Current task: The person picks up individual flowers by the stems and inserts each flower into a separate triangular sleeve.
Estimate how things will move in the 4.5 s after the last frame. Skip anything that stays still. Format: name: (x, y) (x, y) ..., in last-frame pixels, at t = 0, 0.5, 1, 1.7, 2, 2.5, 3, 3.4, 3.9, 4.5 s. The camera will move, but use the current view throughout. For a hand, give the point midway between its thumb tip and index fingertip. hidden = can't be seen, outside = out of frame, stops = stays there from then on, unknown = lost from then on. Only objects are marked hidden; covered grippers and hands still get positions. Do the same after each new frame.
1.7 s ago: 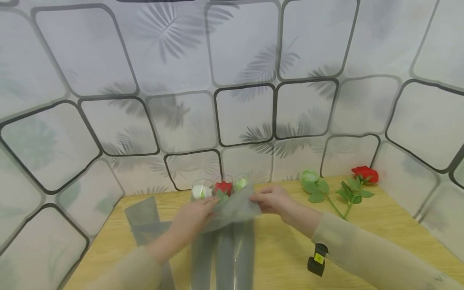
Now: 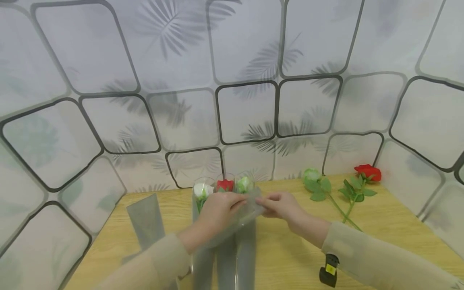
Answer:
pale green rose with stem: (334, 201) (334, 201) (334, 201) (334, 201) (334, 201) (334, 201) (334, 201) (339, 203) (339, 202) (337, 190)
left hand: (247, 201) (246, 199) (244, 198) (242, 202) (242, 204) (242, 205) (242, 206) (242, 208) stops
right hand: (256, 203) (262, 208) (264, 209) (288, 194) (310, 176) (334, 193) (339, 203) (336, 205) (340, 203) (331, 187)

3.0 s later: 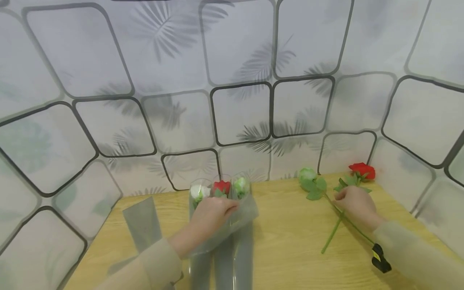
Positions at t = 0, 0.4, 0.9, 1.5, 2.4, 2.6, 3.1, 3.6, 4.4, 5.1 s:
gray translucent triangular sleeve: (216, 237) (216, 237) (216, 237) (216, 238) (216, 239) (216, 239) (216, 237) (216, 233) (188, 212) (200, 219)
pale green rose with stem: (329, 201) (329, 200) (330, 199) (327, 187) (302, 143) (301, 141) (289, 158) (271, 177) (251, 198) (252, 198)
left hand: (238, 207) (239, 208) (238, 209) (237, 211) (237, 210) (237, 210) (238, 205) (239, 200) stops
right hand: (334, 202) (331, 204) (335, 201) (327, 186) (297, 143) (296, 140) (288, 153) (276, 169) (249, 201) (261, 188)

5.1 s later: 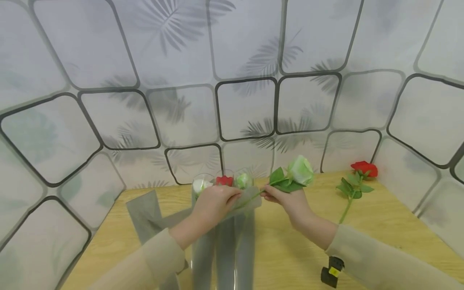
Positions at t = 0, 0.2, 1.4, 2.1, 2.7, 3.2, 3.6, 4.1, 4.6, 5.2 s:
gray translucent triangular sleeve: (203, 213) (203, 216) (207, 217) (198, 210) (192, 210) (191, 215) (195, 200) (194, 209) (194, 208) (198, 208)
pale green rose with stem: (261, 193) (259, 194) (251, 195) (255, 201) (246, 202) (242, 202) (246, 200) (245, 202) (246, 200) (250, 203)
left hand: (242, 195) (243, 195) (238, 187) (237, 186) (241, 190) (247, 192) (250, 191) (248, 189) (249, 187) (257, 192)
right hand: (265, 185) (262, 187) (284, 178) (287, 189) (277, 198) (255, 207) (249, 208) (254, 204) (264, 198) (254, 208)

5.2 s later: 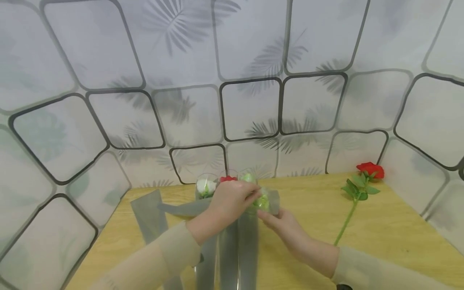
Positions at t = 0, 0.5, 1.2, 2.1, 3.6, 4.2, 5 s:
gray translucent triangular sleeve: (202, 208) (203, 207) (223, 208) (226, 215) (275, 239) (273, 238) (270, 238)
pale green rose with stem: (254, 203) (251, 205) (242, 206) (249, 198) (270, 210) stops
left hand: (261, 192) (255, 192) (223, 199) (220, 217) (266, 230) (264, 228) (251, 220)
right hand: (258, 208) (262, 209) (270, 211) (284, 190) (276, 206) (275, 210) (272, 196)

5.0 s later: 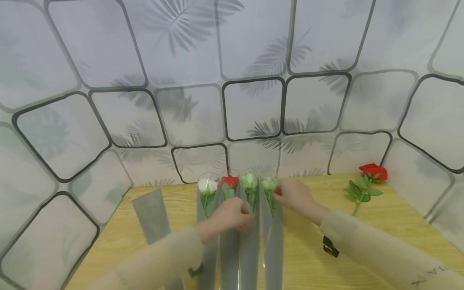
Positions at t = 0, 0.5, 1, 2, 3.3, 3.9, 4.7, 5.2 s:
gray translucent triangular sleeve: (156, 229) (156, 229) (156, 229) (165, 241) (171, 227) (187, 217) (214, 196) (222, 213)
left hand: (252, 220) (232, 213) (202, 209) (169, 224) (171, 196) (199, 192) (212, 204) (220, 212)
right hand: (274, 197) (258, 212) (234, 218) (207, 230) (217, 214) (237, 180) (262, 177) (265, 187)

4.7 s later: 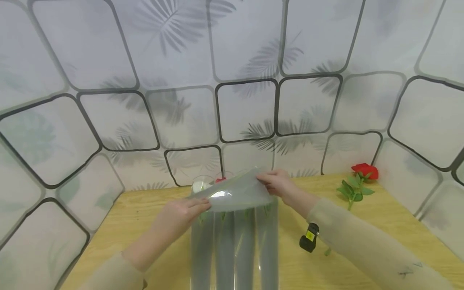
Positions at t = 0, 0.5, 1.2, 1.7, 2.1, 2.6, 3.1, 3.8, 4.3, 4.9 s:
gray translucent triangular sleeve: (207, 200) (215, 217) (205, 233) (204, 233) (211, 240) (210, 236) (208, 234) (202, 236) stops
left hand: (206, 207) (214, 215) (251, 206) (251, 208) (248, 207) (241, 203) (240, 205) (238, 209) stops
right hand: (256, 179) (259, 189) (251, 200) (252, 211) (253, 212) (263, 217) (267, 215) (327, 186) (349, 195) (349, 201)

